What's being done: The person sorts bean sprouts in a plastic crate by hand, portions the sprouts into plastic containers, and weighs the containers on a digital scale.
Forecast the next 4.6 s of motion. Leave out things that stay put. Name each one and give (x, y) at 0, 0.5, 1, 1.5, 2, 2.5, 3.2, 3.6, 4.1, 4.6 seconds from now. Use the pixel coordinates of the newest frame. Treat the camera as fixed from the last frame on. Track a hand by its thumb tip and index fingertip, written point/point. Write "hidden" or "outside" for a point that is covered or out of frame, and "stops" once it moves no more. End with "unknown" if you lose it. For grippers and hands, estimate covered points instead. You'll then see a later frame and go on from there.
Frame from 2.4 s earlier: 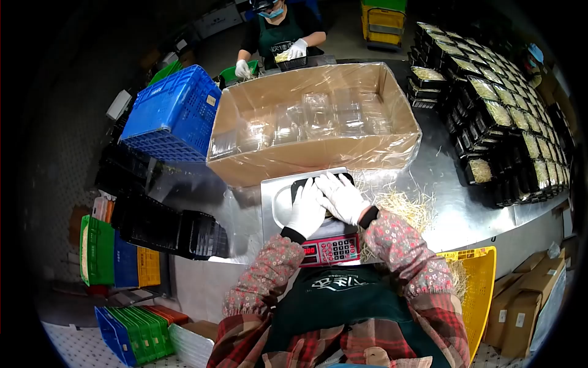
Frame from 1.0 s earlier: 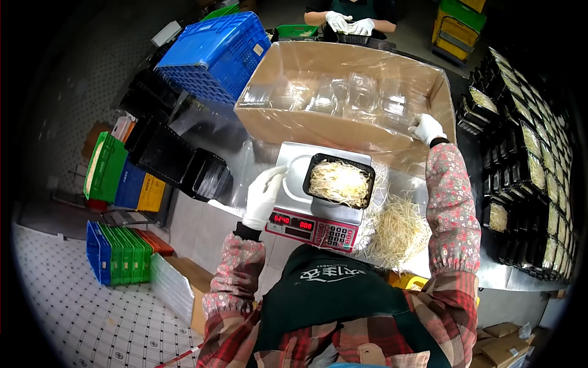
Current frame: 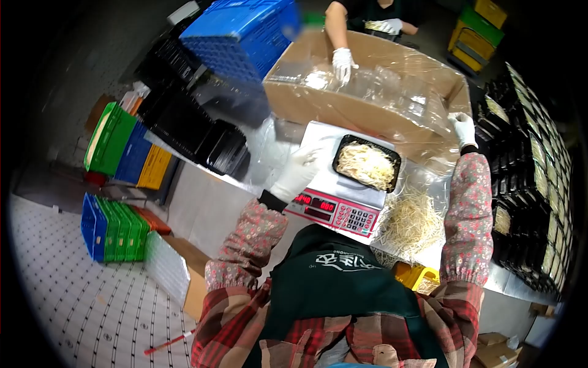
clear plastic lid: hidden hidden hidden (415, 135) (327, 136) (281, 115) (294, 133) (364, 142) (310, 128) (302, 134)
left hand: (325, 159)/(326, 147) (326, 135)/(336, 131) (284, 149)/(289, 145) (361, 125)/(381, 128) (337, 125)/(335, 112) (256, 133)/(256, 122) (279, 129)/(292, 119) (359, 138)/(370, 132) (307, 110)/(318, 102) (304, 130)/(302, 120)
right hand: (448, 116)/(449, 117) (450, 114)/(451, 115) (435, 129)/(435, 124) (434, 145)/(424, 130) (419, 214)/(431, 202) (428, 184)/(431, 180) (390, 170)/(401, 143) (387, 181)/(393, 165) (416, 202)/(423, 185) (434, 195)/(442, 183)

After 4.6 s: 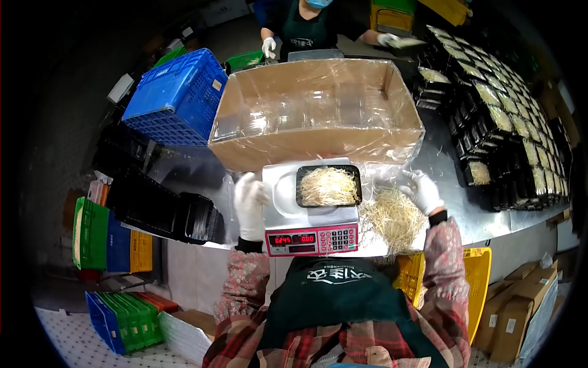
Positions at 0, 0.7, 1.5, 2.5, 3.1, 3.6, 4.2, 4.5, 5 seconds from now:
black plastic tray of bean sprouts: (329, 186) (329, 186) (326, 185) (449, 181) (490, 171) stops
clear plastic lid: (256, 187) (328, 186) (327, 183) (450, 180) (492, 170) stops
black plastic tray: hidden hidden hidden hidden hidden hidden (182, 202) (392, 188) (410, 196)
left hand: (257, 183)/(252, 174) (302, 173)/(303, 171) (302, 201)/(301, 201) (328, 191)/(334, 197) (302, 196)/(280, 181) (305, 204)/(288, 185) (184, 201)/(182, 204) (375, 210)/(384, 206) (440, 262)/(452, 249)
right hand: (401, 187)/(405, 172) (349, 169)/(347, 170) (359, 191)/(361, 195) (460, 192)/(458, 191) (489, 185)/(483, 186) (436, 178)/(431, 172) (411, 206)/(408, 201) (453, 285)/(453, 278) outside

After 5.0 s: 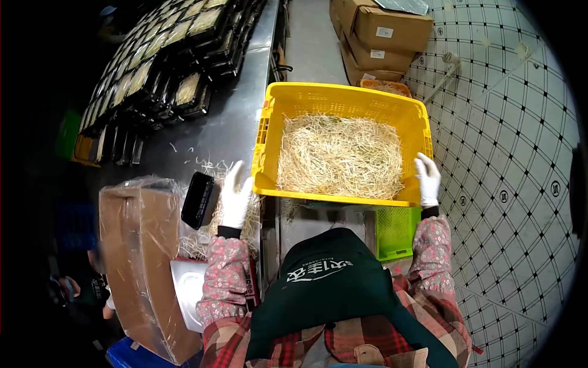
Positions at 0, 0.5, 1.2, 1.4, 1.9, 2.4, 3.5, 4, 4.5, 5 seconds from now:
left hand: (251, 180)/(239, 163) (281, 173)/(282, 178) (279, 170)/(282, 178) (280, 166)/(291, 167) (337, 146)/(333, 144) (344, 142)/(338, 141) (356, 133)/(346, 115) (348, 168)/(344, 148) (345, 161)/(356, 140) (341, 148)/(352, 122)
right hand: (417, 161)/(419, 155) (296, 169)/(299, 138) (312, 152)/(307, 144) (298, 165)/(298, 154) (354, 139)/(355, 131) (347, 144)/(350, 142) (370, 125)/(378, 116) (366, 171)/(368, 144) (367, 137)/(368, 113) (368, 156)/(367, 125)

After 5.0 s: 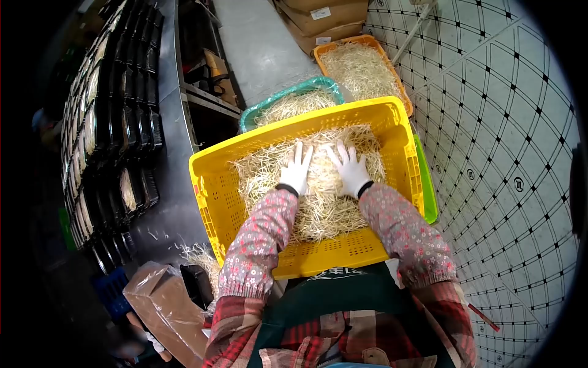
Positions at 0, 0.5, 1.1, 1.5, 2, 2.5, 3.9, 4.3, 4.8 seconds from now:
black plastic tray: (196, 285) (196, 285) (196, 285) (196, 285) (196, 285) (199, 276) (220, 349) stops
handful of bean sprouts: hidden hidden hidden (330, 171) (334, 162) (329, 168) (219, 351) stops
left hand: (308, 183)/(310, 146) (288, 201)/(279, 184) (302, 204)/(294, 194) (311, 199)/(309, 198) (187, 295)/(179, 298) (197, 297)/(202, 294) (224, 356)/(214, 359) outside (218, 351)/(209, 352)
right hand: (342, 189)/(330, 149) (358, 151)/(361, 148) (328, 150)/(343, 125) (325, 220)/(326, 173) (337, 177)/(332, 141) (333, 190)/(329, 156) (227, 359)/(214, 362) (190, 346)/(170, 346) (208, 341)/(206, 339)

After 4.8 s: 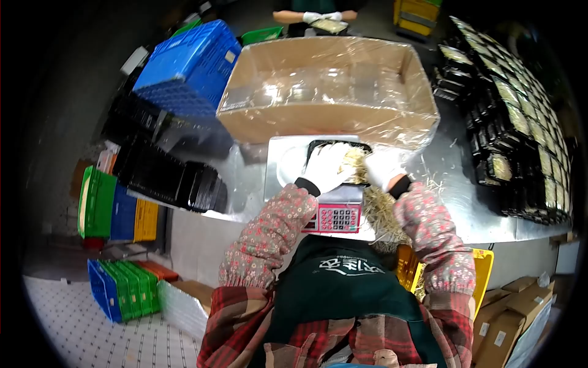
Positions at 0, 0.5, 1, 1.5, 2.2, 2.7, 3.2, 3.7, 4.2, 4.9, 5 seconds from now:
clear plastic lid: hidden hidden hidden hidden (390, 96) (410, 100) (342, 161) (339, 163) (338, 161) (332, 154) (331, 159)
handful of bean sprouts: (345, 163) (345, 163) (345, 163) (345, 163) (345, 163) (345, 163) (345, 163) (339, 165) (339, 164) (326, 160) (330, 161)
left hand: (348, 170)/(345, 149) (342, 180)/(323, 135) (326, 184)/(313, 143) (345, 171)/(342, 149) (283, 169)/(274, 152) (261, 146)/(254, 128) (319, 157)/(312, 143) (309, 151)/(311, 147) (312, 180)/(310, 180) (333, 177)/(342, 182) (332, 176)/(338, 185)
right hand: (371, 169)/(372, 166) (379, 144)/(379, 141) (372, 149)/(371, 130) (332, 149)/(343, 155) (395, 100)/(399, 98) (422, 104)/(422, 75) (371, 158)/(376, 142) (362, 148)/(363, 149) (367, 179)/(371, 180) (313, 151)/(318, 129) (326, 145)/(331, 129)

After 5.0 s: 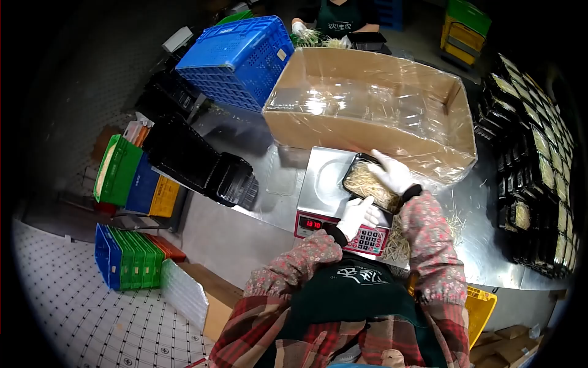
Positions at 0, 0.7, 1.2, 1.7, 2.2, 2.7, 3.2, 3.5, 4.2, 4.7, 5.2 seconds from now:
black plastic tray: (373, 183) (528, 220) stops
clear plastic lid: (373, 181) (530, 218) stops
black plastic tray: hidden hidden (224, 165) (442, 209) (447, 216) stops
handful of bean sprouts: (371, 183) (529, 219) stops
left hand: (371, 198)/(374, 207) (226, 158)/(204, 157) (214, 168)/(208, 169) (427, 218)/(432, 216) (446, 313)/(458, 304) (437, 274)/(432, 271) (427, 317)/(442, 322) (419, 332)/(423, 339) (431, 339)/(436, 338) (402, 332)/(416, 339) (425, 331)/(433, 332)
right hand: (371, 167)/(377, 151) (528, 231)/(526, 230) (502, 249)/(501, 247) (469, 333)/(469, 326) outside (414, 304)/(423, 299) (422, 329)/(436, 329) (408, 350)/(418, 346) (424, 361)/(426, 361) (383, 356)/(405, 353) (408, 356)/(419, 353)

